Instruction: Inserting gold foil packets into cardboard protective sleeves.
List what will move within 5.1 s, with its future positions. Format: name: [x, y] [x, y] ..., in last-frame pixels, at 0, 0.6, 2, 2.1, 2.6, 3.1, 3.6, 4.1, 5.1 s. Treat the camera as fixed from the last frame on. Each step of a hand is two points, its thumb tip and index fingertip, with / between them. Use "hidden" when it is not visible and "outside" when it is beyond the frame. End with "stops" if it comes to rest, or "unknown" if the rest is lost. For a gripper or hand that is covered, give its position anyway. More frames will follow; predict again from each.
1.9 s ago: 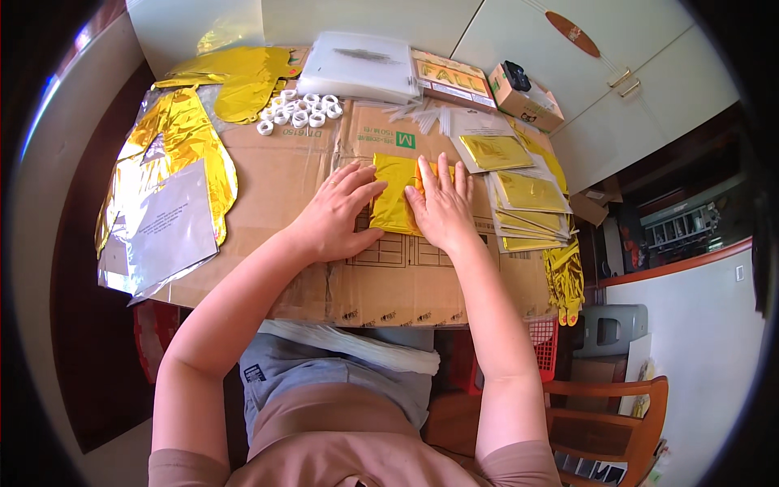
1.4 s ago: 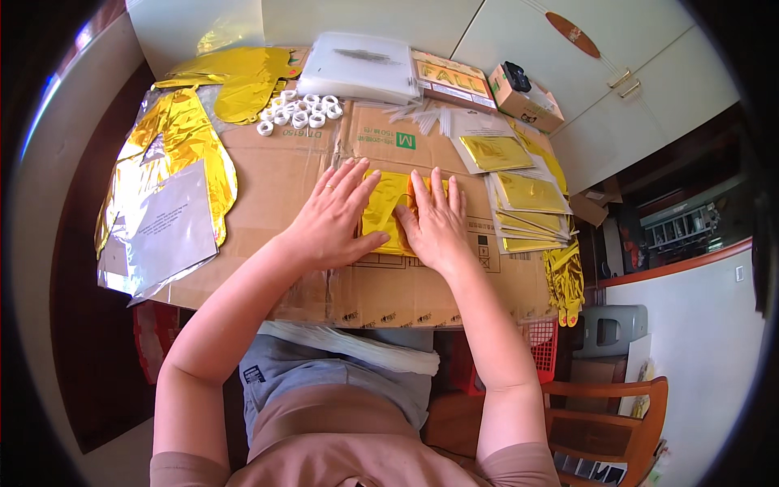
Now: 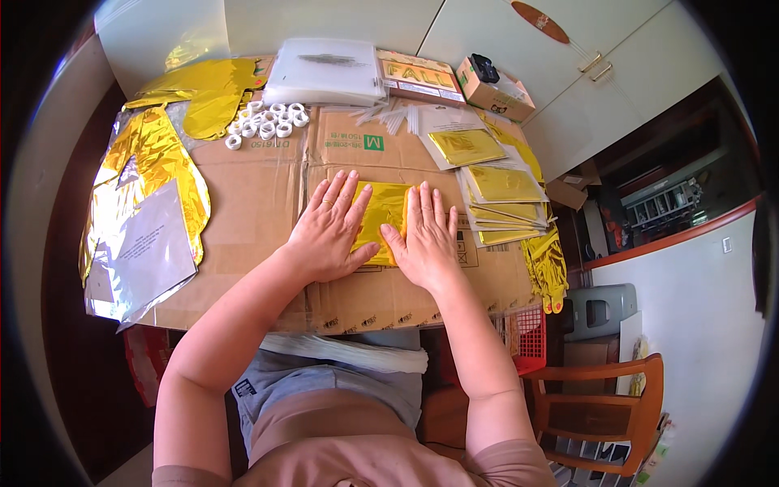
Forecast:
folded gold foil packet: [382, 224] [366, 277] [333, 346] [333, 347] [333, 347] [340, 369] [344, 371] [343, 356] [325, 353]
left hand: [375, 244]/[363, 186] [292, 299]/[296, 299] [314, 356]/[316, 346] [316, 353]/[317, 346] [314, 358]/[316, 349] [321, 375]/[325, 369] [319, 377]/[322, 368] [318, 366]/[321, 354] [288, 348]/[301, 342]
right hand: [384, 226]/[418, 188] [375, 280]/[402, 228] [369, 338]/[372, 357] [370, 337]/[375, 357] [376, 326]/[373, 352] [378, 334]/[369, 336] [397, 330]/[384, 343] [363, 366]/[353, 353] [345, 361]/[338, 356]

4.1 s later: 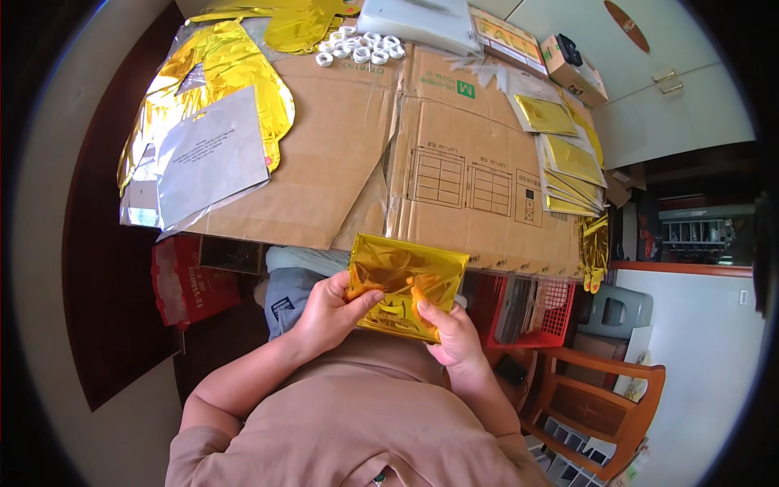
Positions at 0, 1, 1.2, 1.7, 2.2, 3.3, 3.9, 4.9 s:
folded gold foil packet: [404, 287] [389, 281] [387, 280] [382, 270] [365, 261] [329, 251] [353, 269] [392, 339]
grey packaging sleeve with printed warning: [211, 158] [211, 158] [211, 158] [211, 158] [211, 158] [221, 151] [253, 211] [388, 205]
left hand: [379, 293]/[383, 282] [354, 270]/[366, 266] [356, 271]/[363, 266] [351, 267]/[358, 259] [333, 262]/[339, 259] [177, 221]/[190, 242] [224, 278]/[218, 253] [355, 263]/[360, 263]
right hand: [422, 301]/[413, 286] [406, 293]/[399, 287] [408, 295]/[397, 282] [404, 304]/[394, 295] [392, 286]/[388, 246] [344, 262]/[347, 221] [372, 279]/[374, 238] [411, 345]/[400, 318]

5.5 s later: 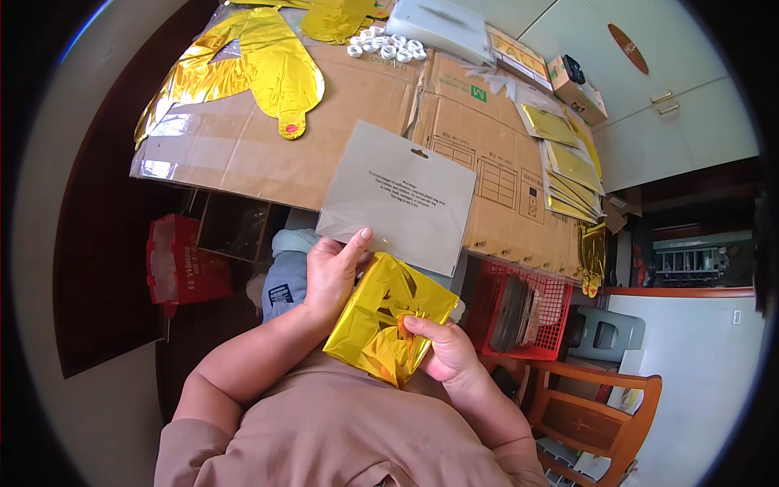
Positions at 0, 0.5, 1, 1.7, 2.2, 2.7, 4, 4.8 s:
folded gold foil packet: [391, 320] [394, 312] [395, 314] [408, 301] [415, 288] [436, 279] [429, 262] [426, 248]
grey packaging sleeve with printed warning: [398, 200] [401, 202] [406, 201] [410, 197] [412, 195] [417, 202] [410, 202] [418, 204]
left hand: [370, 231]/[369, 244] [369, 230]/[375, 235] [368, 236]/[373, 235] [379, 240]/[382, 244] [364, 227]/[375, 249] [366, 235]/[394, 254] [396, 269]/[408, 263] [407, 273]/[416, 265]
right hand: [409, 318]/[399, 293] [411, 314]/[402, 290] [410, 315]/[401, 294] [424, 304]/[416, 281] [428, 294]/[430, 273] [446, 286]/[451, 268] [441, 267]/[447, 249] [439, 253]/[443, 240]

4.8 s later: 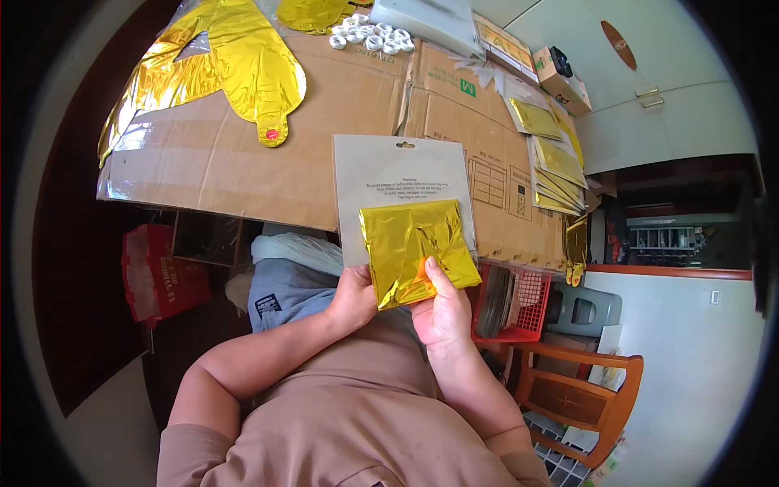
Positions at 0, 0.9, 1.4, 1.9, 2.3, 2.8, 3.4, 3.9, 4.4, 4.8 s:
folded gold foil packet: [417, 252] [415, 251] [411, 232] [410, 218] [409, 215] [407, 215] [407, 211] [402, 201] [395, 197] [397, 193]
grey packaging sleeve with printed warning: [405, 205] [404, 213] [405, 213] [406, 209] [404, 209] [404, 207] [405, 205] [402, 193] [395, 191] [397, 187]
left hand: [399, 277]/[407, 269] [399, 290]/[405, 276] [402, 288]/[410, 273] [405, 289]/[409, 279] [405, 286]/[409, 281] [404, 286]/[405, 280] [343, 282]/[327, 265] [331, 259]/[345, 259] [316, 256]/[332, 248] [315, 247]/[328, 227]
right hand: [432, 258]/[433, 242] [436, 285]/[425, 273] [432, 272]/[422, 265] [431, 262]/[421, 254] [436, 256]/[426, 251] [461, 277]/[452, 273] [443, 272]/[465, 234] [444, 256]/[453, 245] [440, 255]/[443, 244] [437, 255]/[440, 246]

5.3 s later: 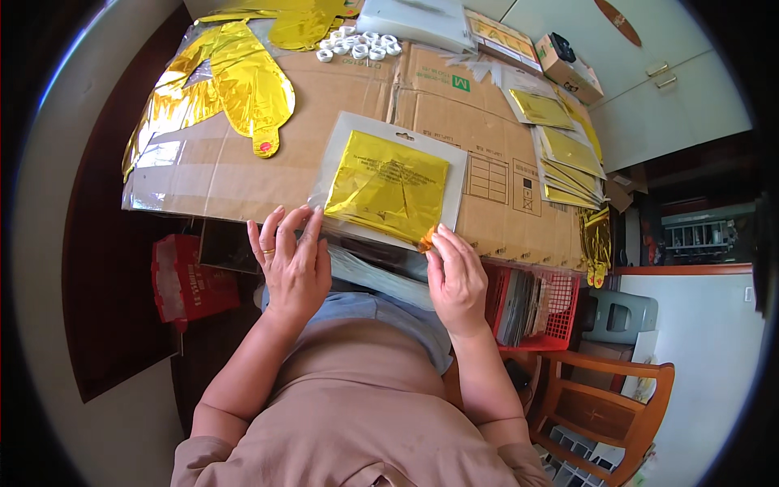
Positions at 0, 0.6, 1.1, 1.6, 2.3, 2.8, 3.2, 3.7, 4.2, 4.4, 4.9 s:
left hand: [318, 243]/[320, 211] [318, 248]/[321, 224] [372, 243]/[377, 230] [369, 249]/[382, 231] [367, 246]/[388, 222] [372, 243]/[388, 222] [370, 243]/[388, 222] [372, 240]/[388, 221] [372, 240]/[388, 222] [373, 241]/[389, 222] [373, 248]/[391, 227]
right hand: [431, 253]/[436, 234] [427, 255]/[432, 238] [441, 243]/[442, 231] [429, 264]/[428, 239] [424, 263]/[422, 232] [416, 258]/[414, 227] [425, 258]/[428, 222] [433, 263]/[435, 232] [431, 256]/[435, 227] stops

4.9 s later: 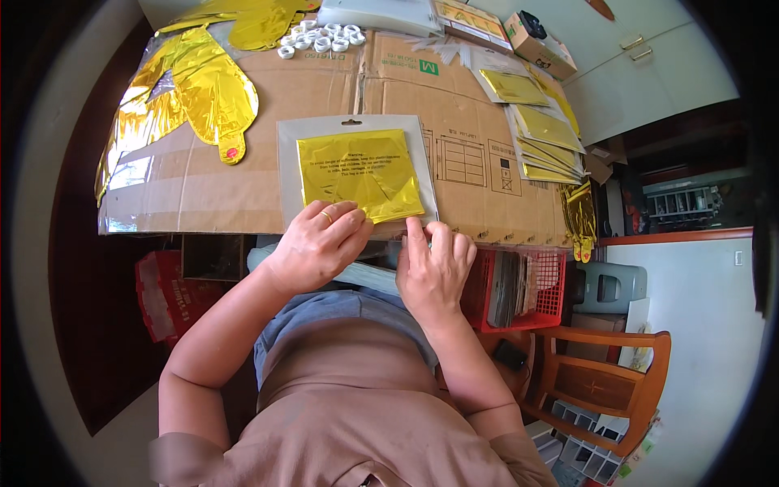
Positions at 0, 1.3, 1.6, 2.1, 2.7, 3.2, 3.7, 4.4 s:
left hand: [351, 244]/[367, 221] [333, 239]/[341, 224] [317, 226]/[318, 210] [309, 225]/[304, 212] [310, 223]/[309, 204] [307, 223]/[309, 208] [303, 231]/[308, 209] [364, 206]/[353, 136]
right hand: [412, 239]/[412, 214] [402, 234]/[407, 213] [404, 228]/[406, 210] [409, 228]/[406, 210] [410, 223]/[406, 203] [408, 224]/[405, 204] stops

